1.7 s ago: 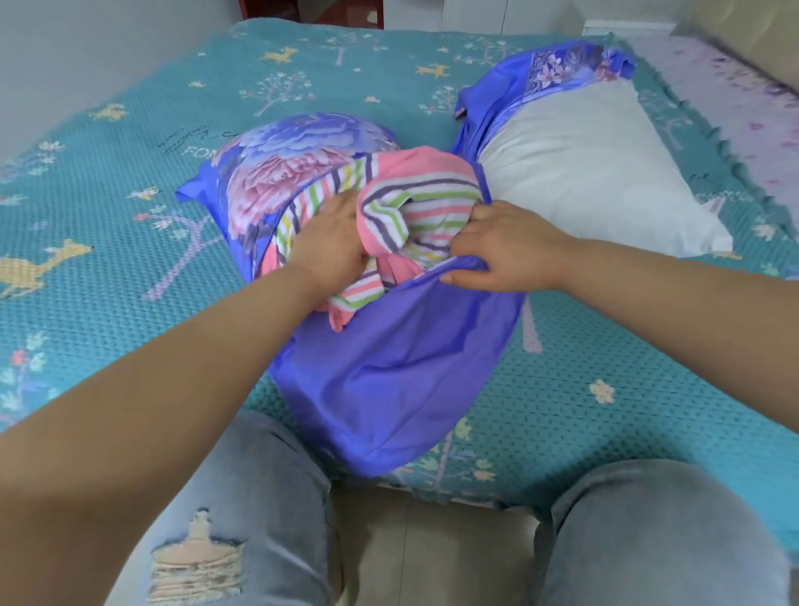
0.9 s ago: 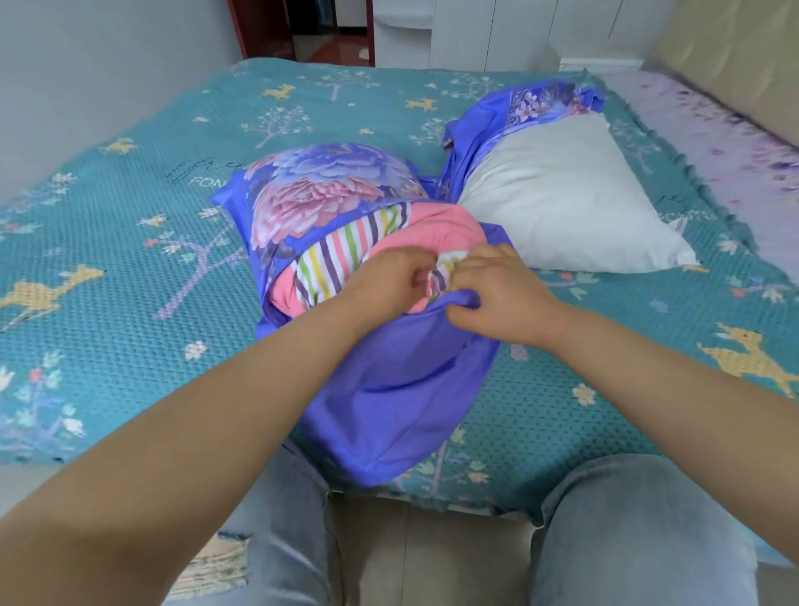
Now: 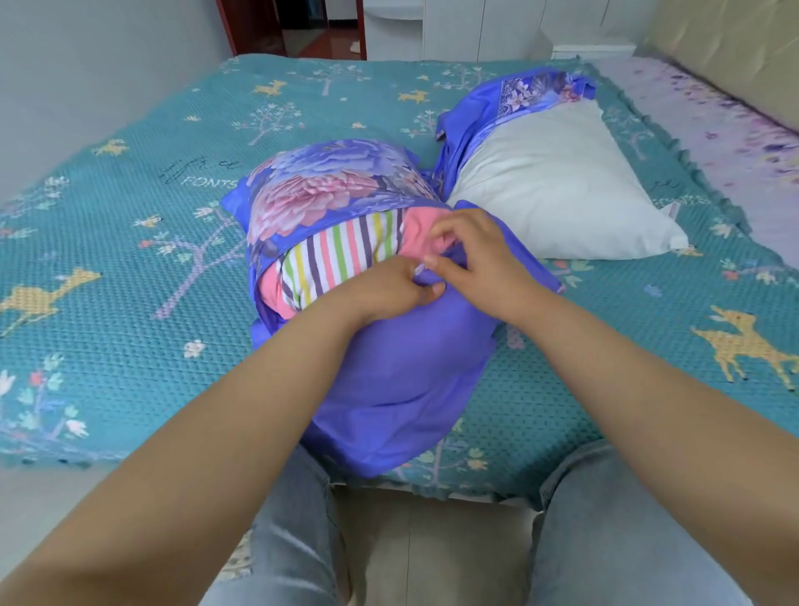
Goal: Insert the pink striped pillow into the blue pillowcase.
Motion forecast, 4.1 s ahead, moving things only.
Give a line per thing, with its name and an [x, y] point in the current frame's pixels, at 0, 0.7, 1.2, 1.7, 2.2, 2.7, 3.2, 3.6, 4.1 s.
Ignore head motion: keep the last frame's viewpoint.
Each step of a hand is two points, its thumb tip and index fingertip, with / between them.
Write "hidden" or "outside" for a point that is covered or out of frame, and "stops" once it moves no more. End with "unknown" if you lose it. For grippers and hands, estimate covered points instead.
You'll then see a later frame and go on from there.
pink striped pillow: [350, 252] [379, 261] [373, 252] [388, 246] [401, 246] [417, 255] [411, 255] [408, 256] [416, 257]
blue floral pillowcase: [381, 331] [372, 320] [356, 309] [382, 300] [387, 305] [407, 312] [404, 308] [409, 308] [413, 307]
left hand: [438, 286]/[433, 298] [496, 346]/[455, 278] [470, 317]/[438, 292] [461, 279]/[459, 286] [464, 257]/[465, 284] [524, 330]/[499, 339] [504, 287]/[500, 305] [544, 319]/[522, 296] [553, 349]/[526, 331]
right hand: [425, 259]/[432, 246] [505, 275]/[521, 288] [485, 312]/[487, 275] [509, 307]/[525, 323] [506, 301]/[497, 275] [530, 320]/[532, 329] [563, 305]/[563, 306] [530, 318]/[532, 327] [540, 309]/[552, 336]

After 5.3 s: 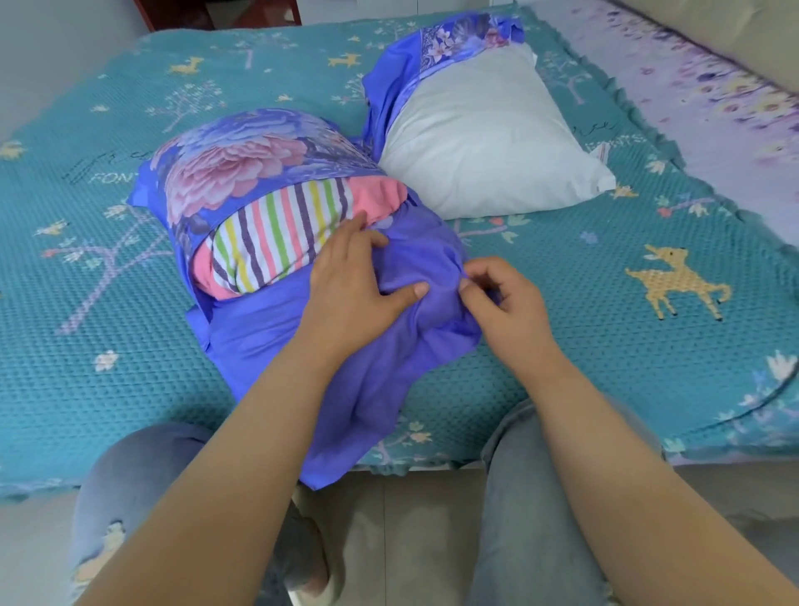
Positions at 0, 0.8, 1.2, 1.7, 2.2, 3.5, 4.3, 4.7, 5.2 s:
pink striped pillow: [292, 231] [306, 228] [307, 227] [313, 219] [319, 221] [307, 245] [286, 243] [306, 212] [259, 217]
blue floral pillowcase: [300, 282] [325, 274] [327, 272] [330, 266] [335, 266] [314, 305] [346, 290] [321, 275] [283, 252]
left hand: [426, 286]/[388, 243] [444, 291]/[420, 297] [437, 332]/[425, 310] [450, 301]/[442, 272] [439, 297]/[450, 317] [390, 300]/[415, 301] [394, 243]/[379, 250] [328, 249]/[298, 249] [270, 261]/[247, 271]
right hand: [459, 283]/[455, 282] [488, 284]/[484, 274] [461, 315]/[476, 316] [464, 292]/[476, 304] [445, 302]/[456, 323] [396, 281]/[407, 302] [417, 237]/[388, 224] [363, 240]/[358, 228] [299, 180]/[295, 171]

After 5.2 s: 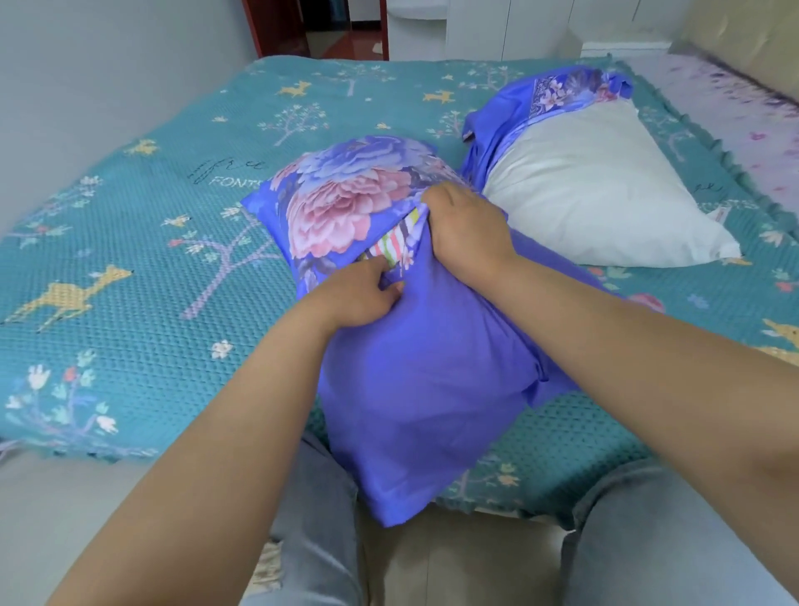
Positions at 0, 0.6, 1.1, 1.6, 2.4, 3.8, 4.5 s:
pink striped pillow: [397, 242] hidden hidden [367, 250] [394, 241] [382, 230] [378, 250]
blue floral pillowcase: [412, 277] [375, 250] [381, 260] [391, 284] [405, 281] [403, 261] [377, 284]
left hand: [399, 284]/[381, 291] [342, 223]/[331, 225] [339, 248]/[318, 247] [349, 367]/[334, 344] [389, 278]/[375, 282] [377, 309]/[380, 310] [379, 304]/[345, 288]
right hand: [440, 213]/[435, 204] [394, 223]/[391, 213] [360, 303]/[353, 256] [364, 415]/[377, 386] [377, 365]/[387, 332] [407, 353]/[408, 320] [378, 295]/[398, 322]

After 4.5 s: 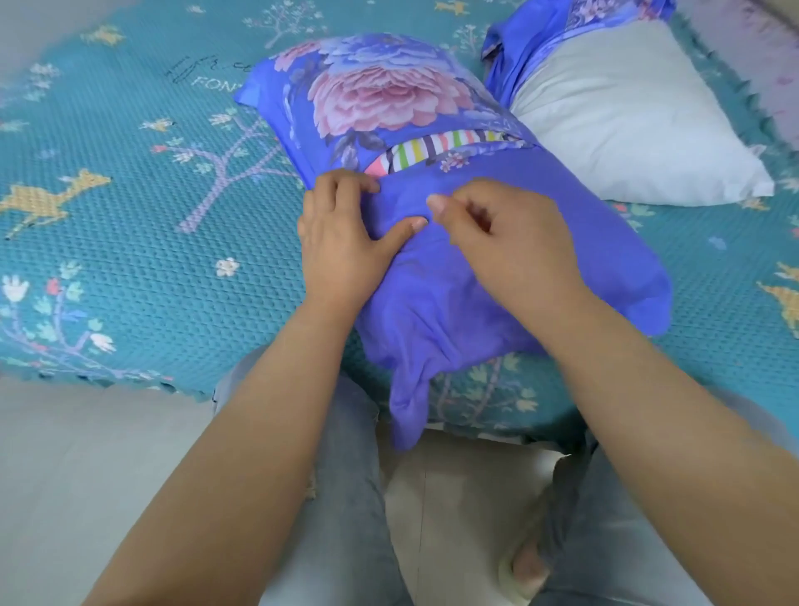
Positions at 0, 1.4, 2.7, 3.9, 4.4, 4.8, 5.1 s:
blue floral pillowcase: [424, 187] [407, 175] [425, 172] [447, 192] [450, 198] stops
left hand: [421, 214]/[379, 197] [368, 145]/[356, 134] [364, 148]/[346, 164] [382, 231]/[362, 212] [400, 308]/[412, 288] [398, 282]/[409, 270] [418, 293]/[405, 277]
right hand: [436, 193]/[452, 229] [424, 114]/[417, 100] [356, 195]/[367, 145] [399, 334]/[389, 277] [457, 343]/[434, 300] [420, 352]/[418, 345] [436, 295]/[456, 274]

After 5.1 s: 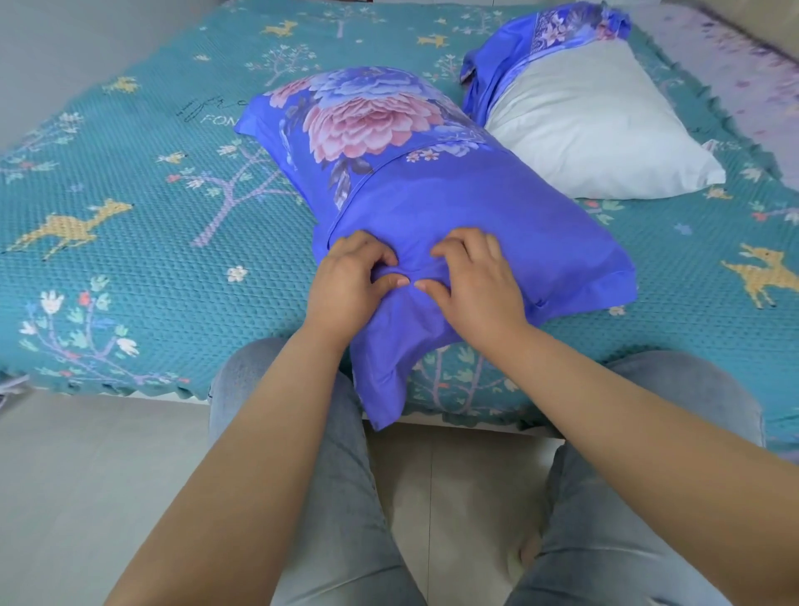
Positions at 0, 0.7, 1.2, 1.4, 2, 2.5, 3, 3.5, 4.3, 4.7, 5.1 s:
blue floral pillowcase: [422, 197] [419, 187] [419, 176] [422, 185] [425, 184] [419, 194] [415, 202] [408, 192] [406, 176] [413, 195] [419, 203]
left hand: [404, 282]/[393, 269] [408, 219]/[395, 231] [387, 195]/[376, 202] [392, 201]/[381, 200] [397, 146]/[387, 154] [395, 171]/[372, 158] [359, 132]/[360, 122] [386, 126]/[377, 134] [394, 115]/[387, 118] [391, 139]/[382, 145] [373, 206]/[370, 196]
right hand: [419, 281]/[436, 263] [436, 201]/[456, 196] [431, 230]/[441, 200] [429, 232]/[442, 222] [445, 184]/[459, 192] [447, 166]/[460, 173] [452, 176]/[453, 186] [423, 147]/[419, 131] [391, 143]/[393, 139] [412, 192]/[428, 150] [482, 190]/[483, 168]

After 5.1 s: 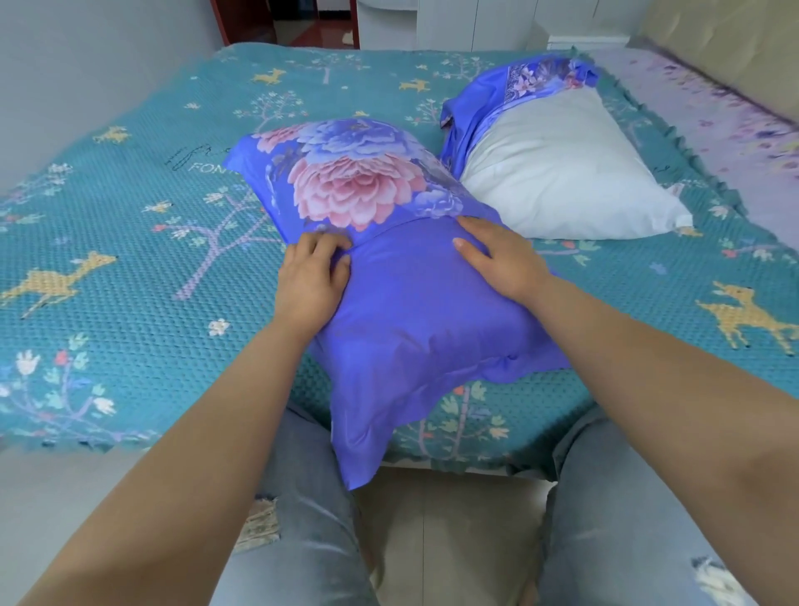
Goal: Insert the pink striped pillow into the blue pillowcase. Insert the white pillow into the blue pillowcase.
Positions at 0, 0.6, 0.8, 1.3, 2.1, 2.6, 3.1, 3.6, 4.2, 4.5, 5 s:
blue floral pillowcase: [397, 256] [407, 248] [417, 212] [357, 141] [376, 184] [376, 204] [374, 197] [362, 198] [155, 139] [122, 170] [154, 176]
left hand: [351, 263]/[349, 252] [361, 271]/[378, 285] [387, 238]/[374, 214] [461, 193]/[442, 135] [268, 241]/[284, 285] [256, 278]/[250, 275] [365, 202]/[348, 178] [303, 226]/[300, 260] [43, 138]/[5, 142] [199, 236]/[166, 203] [366, 221]/[359, 207]
right hand: [458, 243]/[459, 220] [532, 275]/[559, 277] [526, 256]/[528, 264] [447, 254]/[433, 260] [491, 234]/[495, 252] [521, 298]/[520, 307] [388, 204]/[413, 185] [420, 215]/[446, 229] [241, 175]/[268, 163] [196, 278]/[219, 252] [393, 243]/[404, 217]

